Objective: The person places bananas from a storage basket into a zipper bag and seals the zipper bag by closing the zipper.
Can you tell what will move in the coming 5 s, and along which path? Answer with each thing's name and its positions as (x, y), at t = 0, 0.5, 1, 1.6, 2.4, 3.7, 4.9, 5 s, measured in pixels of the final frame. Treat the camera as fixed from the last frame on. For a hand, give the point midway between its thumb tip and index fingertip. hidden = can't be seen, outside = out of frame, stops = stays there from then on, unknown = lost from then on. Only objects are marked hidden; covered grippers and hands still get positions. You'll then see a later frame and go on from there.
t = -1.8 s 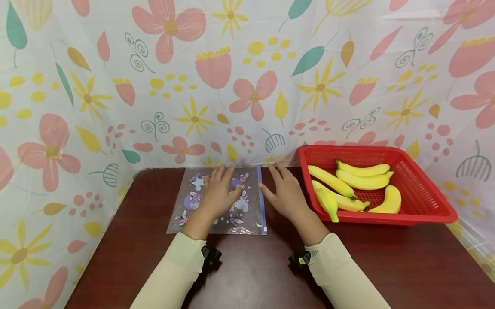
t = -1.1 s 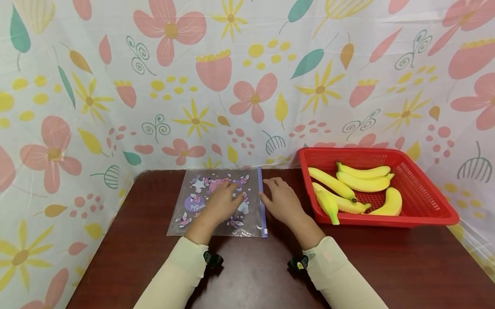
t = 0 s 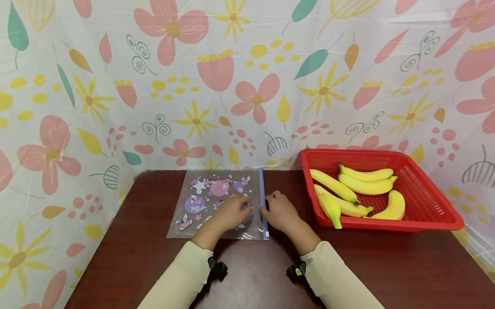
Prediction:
left hand: (260, 204) (259, 203) (257, 194) (255, 196) (247, 188) stops
right hand: (272, 204) (268, 207) (262, 210) (255, 208) (262, 208) (273, 203) (327, 200) (331, 201)

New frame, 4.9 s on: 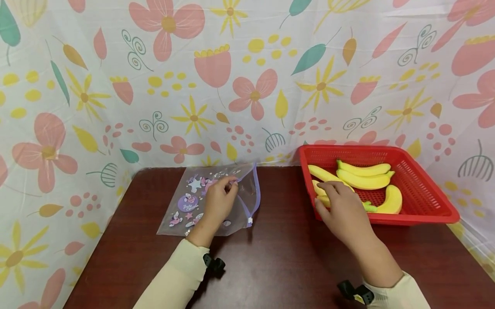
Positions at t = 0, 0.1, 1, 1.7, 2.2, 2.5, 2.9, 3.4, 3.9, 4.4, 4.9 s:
yellow banana with green stem: (325, 201) (326, 200) (335, 198) (339, 191) (342, 178) (338, 173) (317, 178) (291, 186) (272, 190) (261, 190) (253, 195)
right hand: (325, 196) (329, 196) (343, 200) (347, 190) (357, 179) (353, 176) (331, 182) (304, 186) (289, 189) (283, 187) (275, 186)

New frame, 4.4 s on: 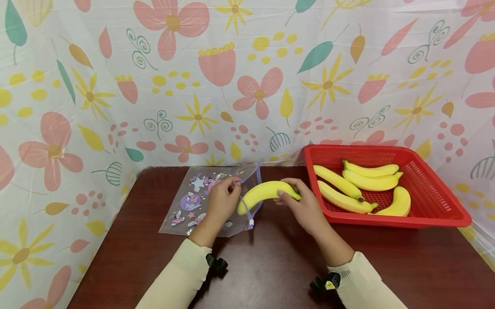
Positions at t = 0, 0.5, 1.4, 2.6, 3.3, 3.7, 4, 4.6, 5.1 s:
yellow banana with green stem: (265, 191) (256, 195) (250, 196) (244, 203) (238, 209) stops
right hand: (287, 187) (279, 186) (269, 180) (260, 193) (254, 203) (253, 203) (257, 199) (262, 187) (268, 182)

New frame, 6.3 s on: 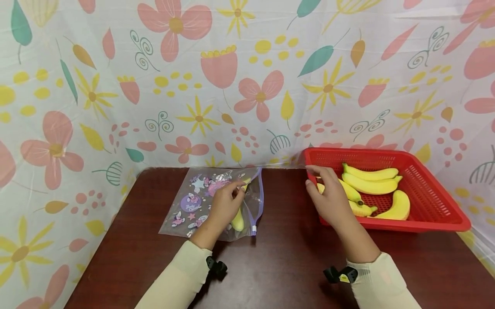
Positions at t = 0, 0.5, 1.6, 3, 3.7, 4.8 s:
yellow banana: (353, 207) (353, 207) (353, 207) (334, 203) (332, 199) (332, 192)
right hand: (315, 175) (330, 181) (333, 193) (338, 202) (336, 195) (337, 182)

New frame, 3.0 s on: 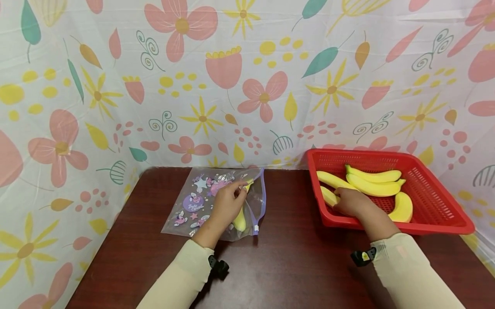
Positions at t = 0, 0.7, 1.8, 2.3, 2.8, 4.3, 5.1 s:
yellow banana: (339, 203) (336, 200) (337, 192) (338, 186) (338, 183) (310, 180) (290, 188)
right hand: (341, 204) (338, 196) (340, 183) (341, 178) (340, 172) (316, 172) (295, 182)

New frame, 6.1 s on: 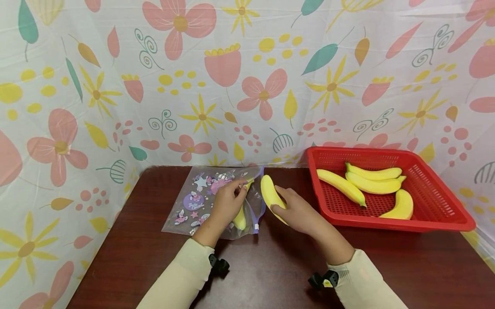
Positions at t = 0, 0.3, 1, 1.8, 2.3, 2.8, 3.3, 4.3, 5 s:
yellow banana: (272, 199) (268, 202) (262, 202) (257, 202) (255, 202) (253, 202) (248, 204) (239, 204) (238, 204)
right hand: (281, 197) (277, 201) (272, 199) (266, 200) (264, 201) (263, 199) (260, 201) (258, 209) (257, 207)

